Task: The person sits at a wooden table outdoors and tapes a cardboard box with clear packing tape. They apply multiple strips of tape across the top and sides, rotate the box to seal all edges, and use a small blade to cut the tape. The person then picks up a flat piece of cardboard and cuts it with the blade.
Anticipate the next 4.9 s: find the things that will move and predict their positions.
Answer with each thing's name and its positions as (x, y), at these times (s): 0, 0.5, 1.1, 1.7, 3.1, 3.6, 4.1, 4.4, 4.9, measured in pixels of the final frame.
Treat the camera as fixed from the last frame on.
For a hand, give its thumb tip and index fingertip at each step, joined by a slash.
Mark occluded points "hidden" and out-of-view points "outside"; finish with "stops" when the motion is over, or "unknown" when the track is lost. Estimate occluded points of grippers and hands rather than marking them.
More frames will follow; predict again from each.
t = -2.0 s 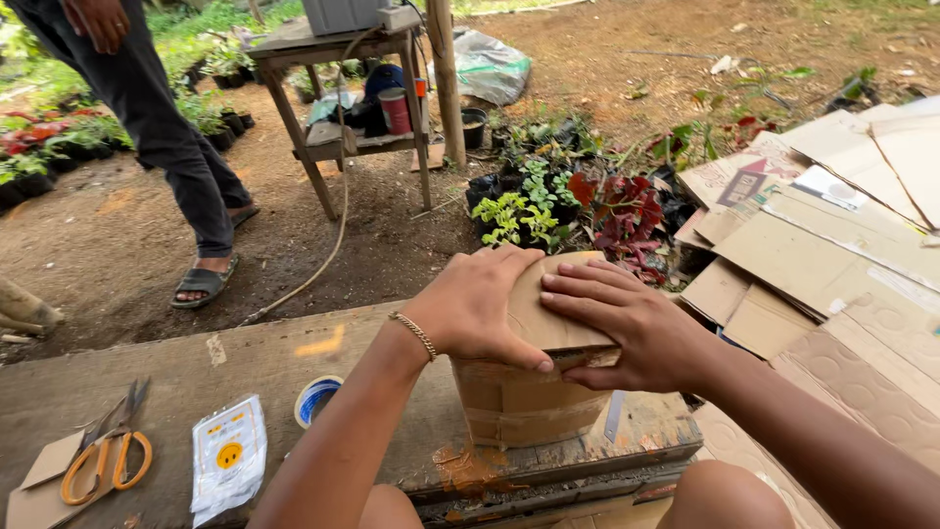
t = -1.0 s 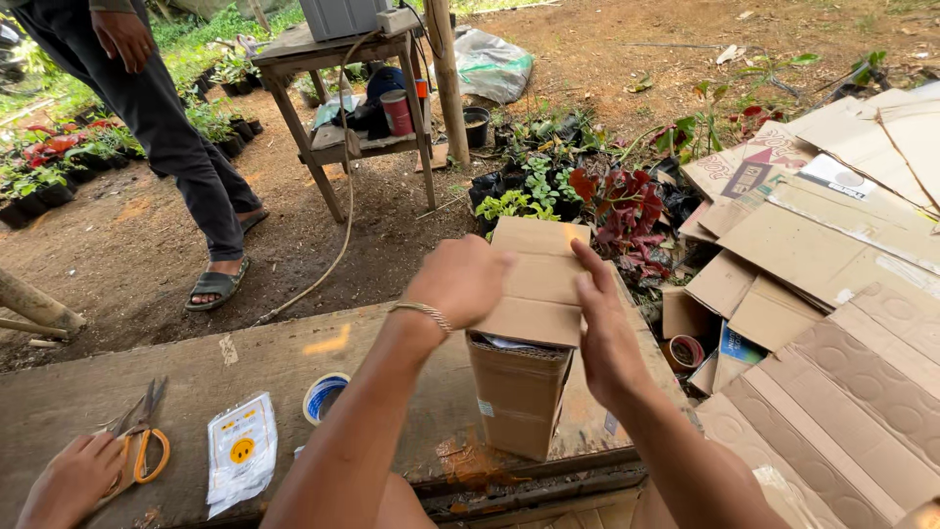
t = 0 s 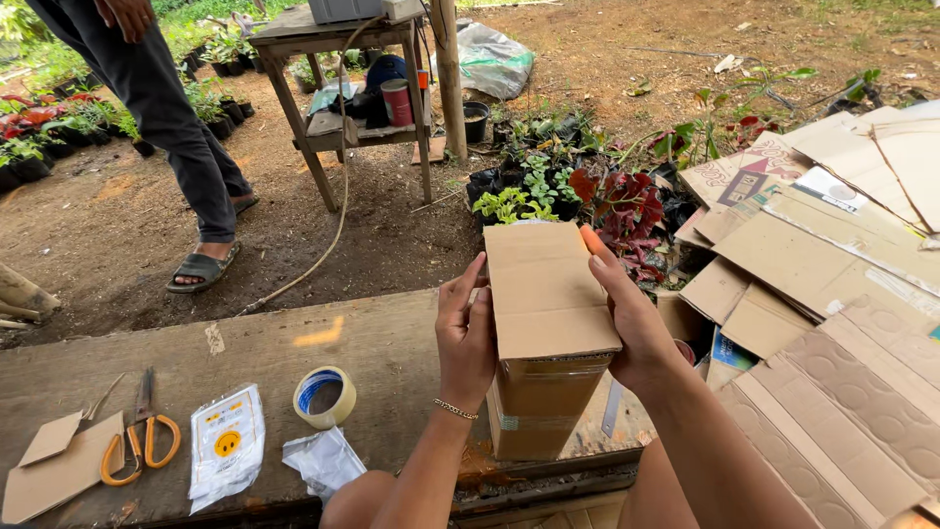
tall brown cardboard box: (546, 335) (546, 339) (549, 352) (553, 317) stops
roll of clear packing tape: (325, 397) (325, 397) (325, 397) (325, 397) (431, 430) (574, 496) (645, 227) (633, 218) (608, 233)
left hand: (483, 288)/(482, 253) (475, 290)/(477, 254) (474, 304)/(480, 262) (464, 297)/(468, 274) (442, 431)/(419, 392) (525, 462)/(536, 462) (469, 245)/(483, 250) (484, 251)/(493, 257) (501, 255)/(495, 260)
right hand: (596, 258)/(581, 230) (599, 257)/(582, 232) (630, 256)/(584, 239) (652, 268)/(606, 258) (445, 504)/(495, 424) (625, 507)/(618, 508) (641, 164)/(601, 162) (601, 173)/(614, 165) (578, 190)/(584, 188)

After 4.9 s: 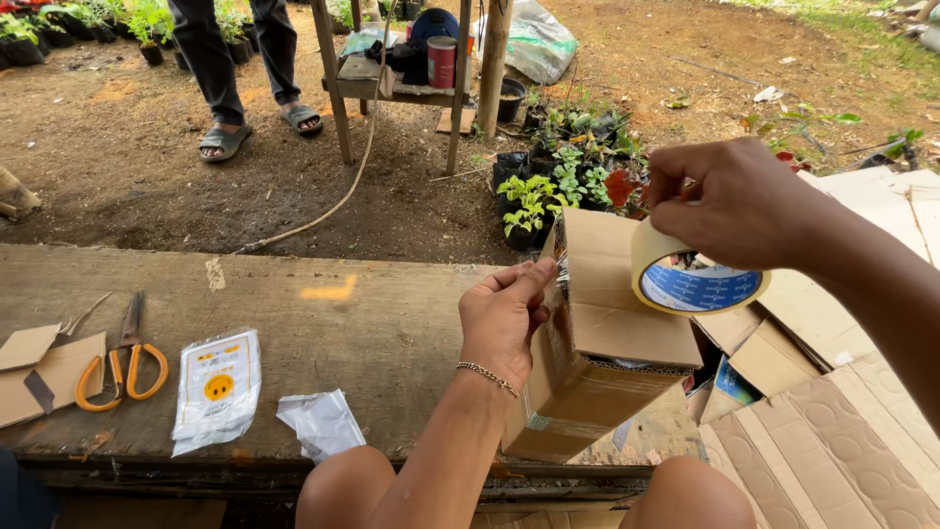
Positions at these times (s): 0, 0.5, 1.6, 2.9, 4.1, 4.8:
tall brown cardboard box: (605, 335) (605, 335) (605, 335) (605, 335) (626, 318) (612, 315)
roll of clear packing tape: (698, 267) (693, 267) (687, 270) (686, 274) (781, 292) (736, 318)
left hand: (547, 262)/(537, 267) (535, 271)/(530, 276) (540, 287)/(534, 296) (529, 295)/(510, 219) (616, 379)/(613, 245) (595, 381)/(596, 262)
right hand: (652, 214)/(655, 213) (654, 210)/(656, 211) (649, 226)/(660, 232) (622, 230)/(631, 228) (685, 309)/(738, 337) (662, 338)/(693, 363)

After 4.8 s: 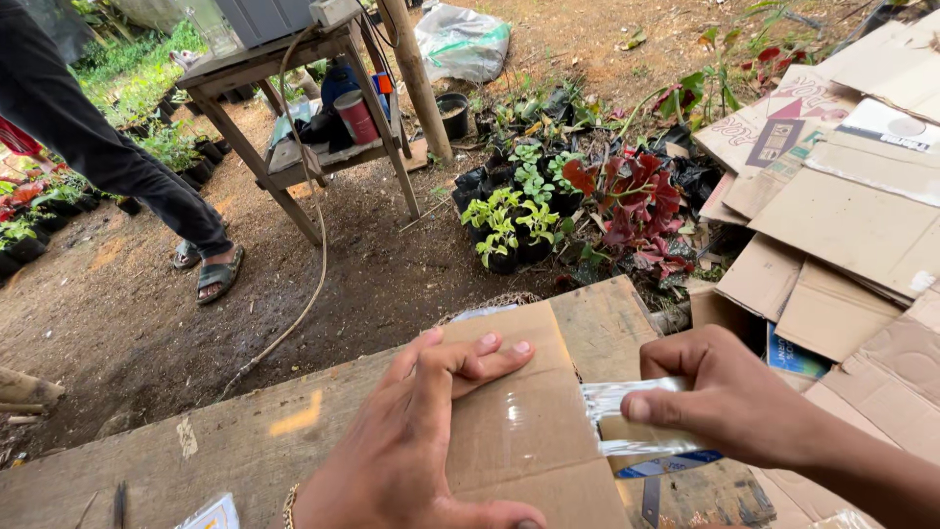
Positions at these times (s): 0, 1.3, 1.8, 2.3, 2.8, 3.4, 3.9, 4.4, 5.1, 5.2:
tall brown cardboard box: (521, 433) (510, 460) (502, 464) (492, 436) (468, 447) (478, 439) (471, 428) (474, 410) (465, 411) (461, 413)
roll of clear packing tape: (658, 433) (646, 441) (645, 443) outside outside outside (509, 527) (502, 528) (490, 513) (488, 518)
left hand: (531, 527)/(486, 363) (606, 468)/(566, 344) (635, 506)/(532, 423) outside/(490, 446) (440, 380)/(479, 315) (545, 378)/(507, 289) (530, 366)/(491, 291) (433, 297)/(423, 304) (462, 324)/(433, 338) (453, 330)/(422, 334)
right hand: (627, 401)/(680, 414) (606, 373)/(637, 409) (622, 353)/(605, 388) (556, 502)/(558, 491) (523, 492)/(526, 480) (526, 501)/(515, 480) (512, 487)/(504, 489) (510, 499)/(503, 491) (506, 492)/(501, 489) (504, 494)/(499, 490)

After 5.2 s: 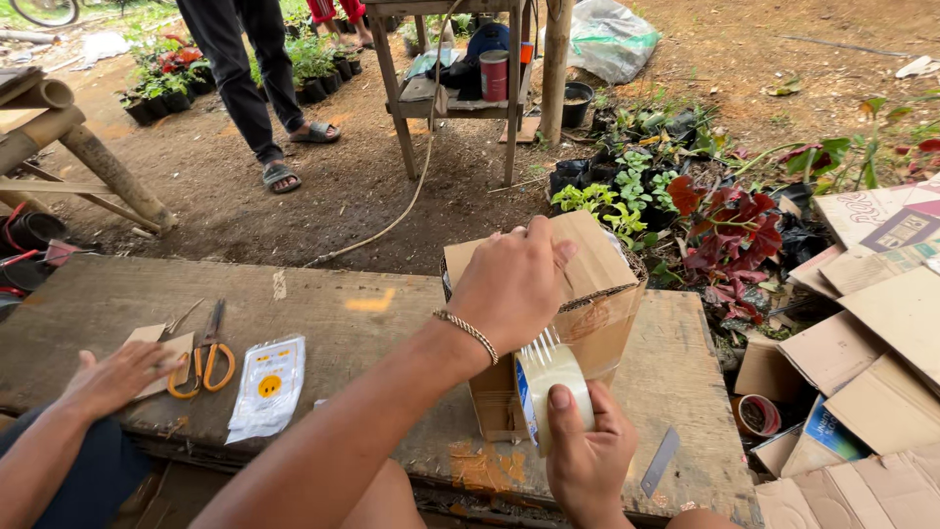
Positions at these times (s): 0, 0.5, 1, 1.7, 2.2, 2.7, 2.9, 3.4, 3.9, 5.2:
roll of clear packing tape: (552, 395) (552, 398) (556, 431) (557, 442) (561, 444) (561, 444) (561, 444) (568, 438) (576, 457) (571, 452)
small flat metal blade: (660, 461) (660, 461) (660, 461) (660, 461) (660, 461) (617, 475) (616, 486) (623, 455) (636, 397) hidden
left hand: (575, 246)/(543, 245) (572, 256)/(550, 246) (609, 288)/(565, 257) (633, 365)/(588, 298) (626, 347)/(604, 309) (619, 320)/(601, 284) (540, 364)/(511, 344) (562, 423)/(534, 395) (557, 412)/(571, 389) (557, 404)/(574, 389)
right hand: (561, 393)/(551, 395) (556, 397)/(547, 405) (557, 432)/(556, 433) (556, 447)/(556, 426) (633, 446)/(626, 425) (606, 528)/(624, 477) (628, 511)/(636, 479) (653, 507)/(644, 486) (699, 414)/(675, 387) (624, 379)/(627, 375)

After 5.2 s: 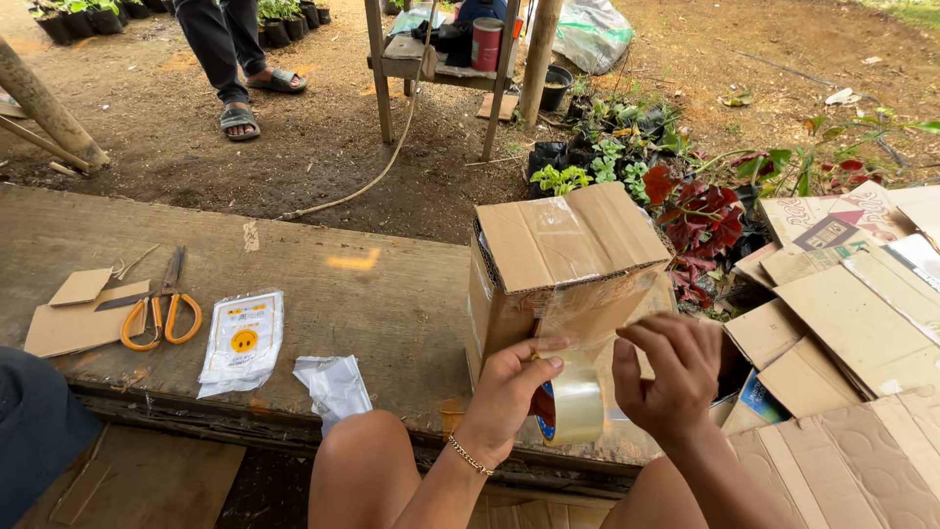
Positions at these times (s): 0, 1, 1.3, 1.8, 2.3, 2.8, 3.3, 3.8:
tall brown cardboard box: (566, 279) (556, 288) (553, 292) (577, 295) stops
roll of clear packing tape: (570, 404) (488, 425) (436, 352) (472, 362) (532, 429) (574, 476) (714, 352) (646, 182)
left hand: (558, 361)/(570, 349) (489, 393)/(506, 381) (413, 323)/(422, 302) (451, 342)/(449, 314) (488, 428)/(495, 380) (498, 416)/(508, 416) (495, 259)/(508, 273) (552, 174)/(535, 189)
right hand: (628, 338)/(628, 334) (486, 314)/(551, 259) (495, 309)/(561, 262) (577, 350)/(604, 285) (528, 462)/(580, 417) (596, 505)/(616, 440) (711, 389)/(687, 305) (634, 187)/(625, 137)

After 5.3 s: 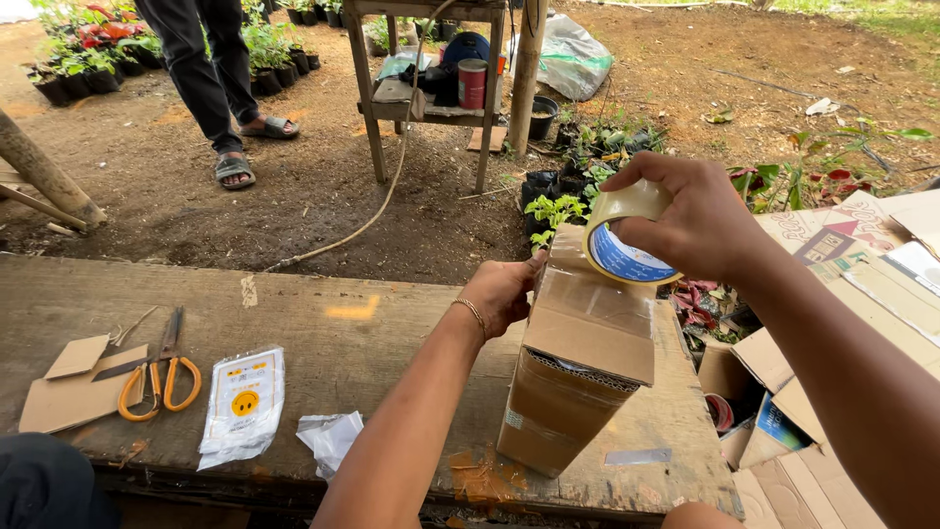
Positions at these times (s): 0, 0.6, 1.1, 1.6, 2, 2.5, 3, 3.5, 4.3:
tall brown cardboard box: (580, 350) (591, 339) (601, 342) (605, 322) (597, 296) (612, 299) (606, 304) (597, 333) (603, 332)
roll of clear packing tape: (634, 235) (640, 239) (640, 240) (654, 244) (682, 257) (716, 302) (699, 323) (647, 396) (642, 419)
left hand: (555, 246)/(546, 273) (530, 211)/(561, 180) (570, 279)/(586, 230) (579, 281)/(591, 246) (561, 271)/(581, 249) (556, 274)/(580, 254) (555, 267)/(538, 226) (589, 381)/(612, 301) (633, 344)/(595, 302)
right hand: (627, 230)/(614, 195) (629, 234)/(622, 196) (632, 240)/(623, 200) (643, 238)/(632, 197) (664, 197)/(667, 244) (712, 250)/(701, 288) (716, 260)/(695, 299) (686, 380)/(653, 362) (649, 399)/(626, 390)

